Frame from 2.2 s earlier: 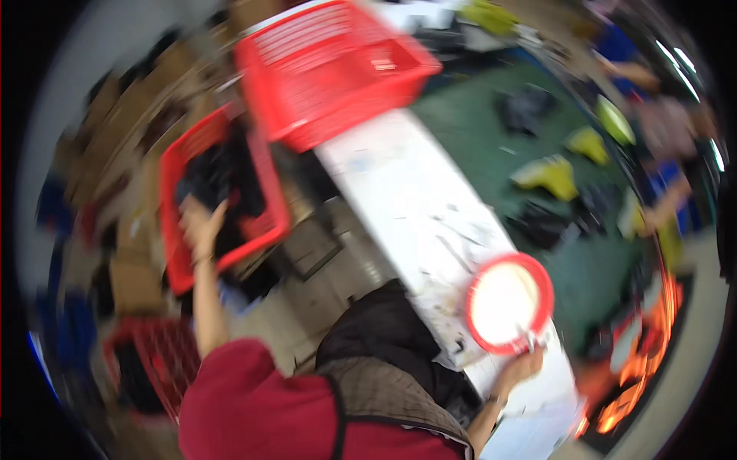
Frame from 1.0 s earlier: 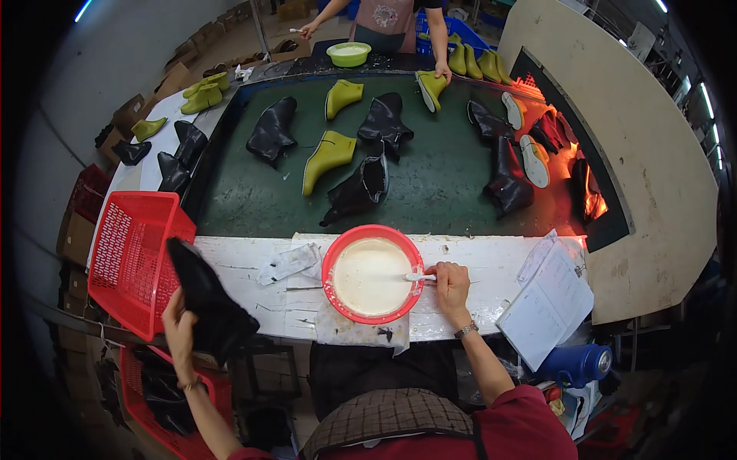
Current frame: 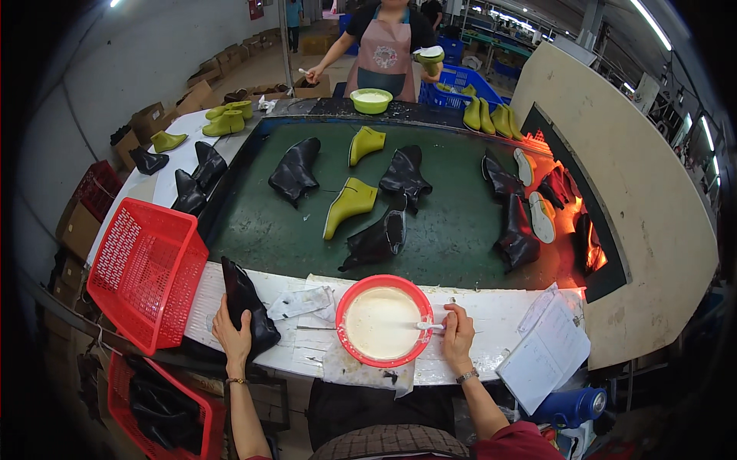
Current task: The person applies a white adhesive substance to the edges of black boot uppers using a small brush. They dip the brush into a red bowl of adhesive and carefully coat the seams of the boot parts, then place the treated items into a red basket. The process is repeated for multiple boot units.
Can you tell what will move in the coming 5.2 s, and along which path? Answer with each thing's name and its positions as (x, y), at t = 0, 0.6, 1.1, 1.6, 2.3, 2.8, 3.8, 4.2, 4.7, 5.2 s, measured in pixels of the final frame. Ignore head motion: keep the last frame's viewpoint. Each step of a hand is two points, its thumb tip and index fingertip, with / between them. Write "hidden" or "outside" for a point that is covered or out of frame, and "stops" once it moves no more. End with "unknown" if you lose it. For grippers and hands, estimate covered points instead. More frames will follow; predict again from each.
right hand: (452, 314)/(447, 308) (456, 313)/(457, 312) (458, 314)/(461, 304) (457, 313)/(456, 309) (461, 312)/(462, 312) (460, 312)/(459, 307) (472, 316)/(472, 306) (472, 318)/(472, 307) (476, 317)/(472, 315) (479, 315)/(473, 316)

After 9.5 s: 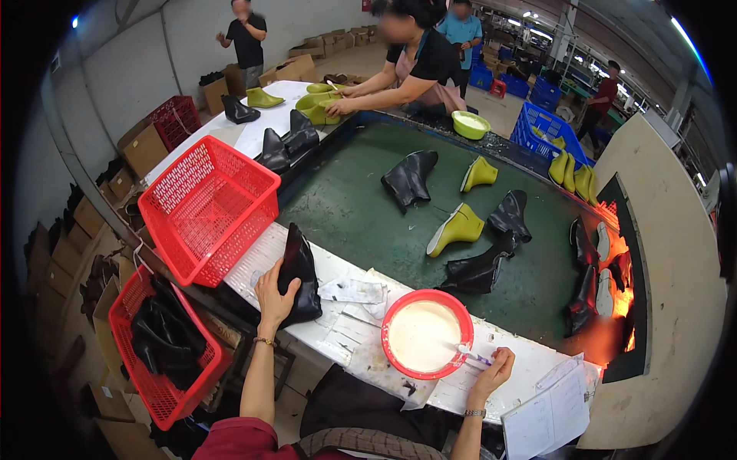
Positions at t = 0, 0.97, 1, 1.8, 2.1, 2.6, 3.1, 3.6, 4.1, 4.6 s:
white and purple toothbrush: (472, 355) (471, 356) (471, 355) (472, 354) (472, 354) (472, 351) (469, 335) (464, 343) (453, 343) (448, 337)
black boot upper: (301, 276) (301, 277) (301, 276) (300, 276) (300, 276) (303, 276) (295, 280) (365, 348) (375, 356) (378, 340)
left hand: (297, 282)/(279, 261) (297, 282)/(280, 260) (297, 281)/(280, 260) (296, 281)/(279, 260) (297, 280)/(279, 259) (307, 270)/(276, 246) (297, 274)/(289, 244) (360, 342)/(363, 331) (374, 345)/(382, 328) (377, 324)/(378, 316)
right hand: (506, 352)/(497, 352) (503, 351)/(497, 351) (503, 351)/(497, 351) (503, 351)/(497, 351) (503, 350)/(497, 351) (494, 349)/(489, 346) (478, 346)/(481, 343) (471, 351)/(474, 343) (461, 350)/(467, 340) (455, 344)/(460, 337)

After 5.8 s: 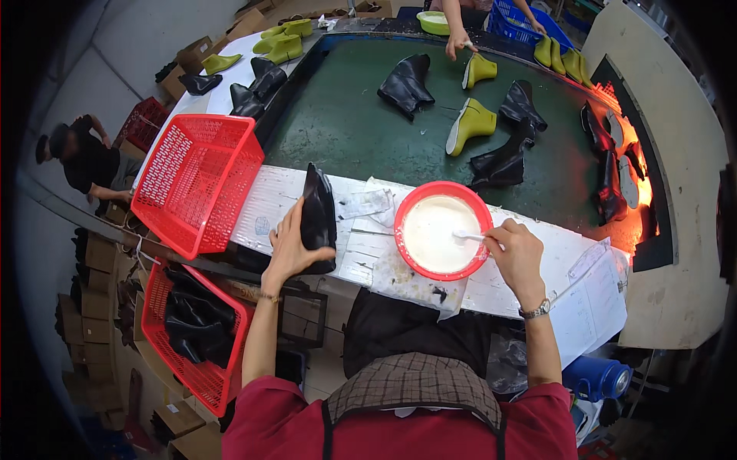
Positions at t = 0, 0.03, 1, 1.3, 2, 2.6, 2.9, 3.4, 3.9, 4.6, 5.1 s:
white and purple toothbrush: (474, 238) (476, 239) (462, 222) (470, 200) (448, 247) (471, 235) (448, 222) (437, 221) (436, 223) (520, 196) (525, 216)
black boot upper: (319, 219) (319, 219) (395, 229) (396, 221) (392, 175) (361, 234) (366, 253) (376, 266) (402, 279) (367, 197) (405, 130)
left hand: (333, 256)/(300, 198) (330, 262)/(299, 203) (362, 281)/(355, 230) (368, 275)/(354, 224) (370, 224)/(350, 179) (321, 261)/(330, 230) (315, 276)/(323, 260) (324, 278)/(331, 263) (347, 297)/(366, 277) (340, 231)/(345, 216) (420, 167)/(406, 137)
right hand: (488, 241)/(491, 237) (489, 242)/(492, 238) (472, 231)/(473, 223) (482, 211)/(485, 198) (463, 254)/(465, 240) (490, 236)/(493, 233) (469, 227)/(469, 214) (454, 222)/(456, 215) (455, 224)/(455, 214) (518, 199)/(513, 195) (524, 221)/(521, 219)

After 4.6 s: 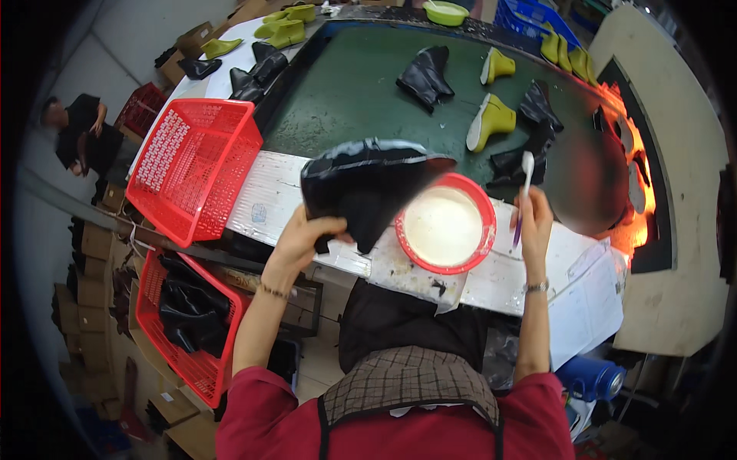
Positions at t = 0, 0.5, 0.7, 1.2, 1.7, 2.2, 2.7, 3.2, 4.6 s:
white and purple toothbrush: (525, 192) (528, 212) (529, 214) (525, 213) (526, 215) (525, 215) (527, 214) (489, 231) (457, 218)
black boot upper: (368, 187) (401, 121) (418, 127) stops
black boot upper: hidden (204, 335) (204, 335) (206, 327) (185, 327) (226, 259) (303, 195) (303, 207) (391, 277)
left hand: (340, 223)/(346, 207) (423, 158)/(410, 127) (367, 170)/(362, 148) (231, 314)/(192, 313) (189, 346)/(182, 333) (191, 278)/(186, 266) (288, 189)/(275, 172) (304, 192)/(296, 178) (404, 279)/(405, 257)
right hand: (524, 195)/(519, 191) (528, 218)/(524, 215) (527, 222)/(524, 218) (524, 222)/(521, 217) (524, 224)/(522, 219) (523, 228)/(522, 221) (525, 225)/(522, 221) (500, 235)/(501, 229) (475, 221)/(475, 214)

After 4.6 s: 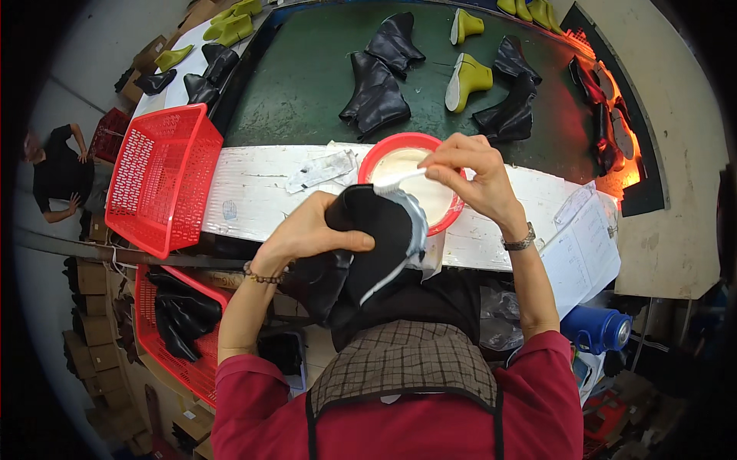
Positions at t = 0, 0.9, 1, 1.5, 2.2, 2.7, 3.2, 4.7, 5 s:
white and purple toothbrush: (412, 175) (461, 195) (462, 190) (443, 173) (432, 152) (489, 185) (444, 177) (431, 178) (430, 190)
black boot upper: (359, 247) (296, 183) (307, 178) (368, 206) (353, 185) (153, 155) (267, 136) (337, 212) (344, 223)
left hand: (368, 246)/(368, 224) (277, 238)/(274, 187) (286, 244)/(282, 190) (327, 260)/(329, 223) (324, 235)/(312, 190) (174, 202)/(147, 171) (246, 216)/(231, 154) (278, 231)/(280, 207) (289, 240)/(291, 212)
right hand: (433, 175)/(432, 168) (475, 201)/(477, 196) (471, 197)/(472, 191) (456, 182)/(456, 172) (440, 163)/(441, 154) (499, 180)/(493, 197) (458, 180)/(452, 171) (448, 183)/(447, 168) (446, 191)/(444, 177)

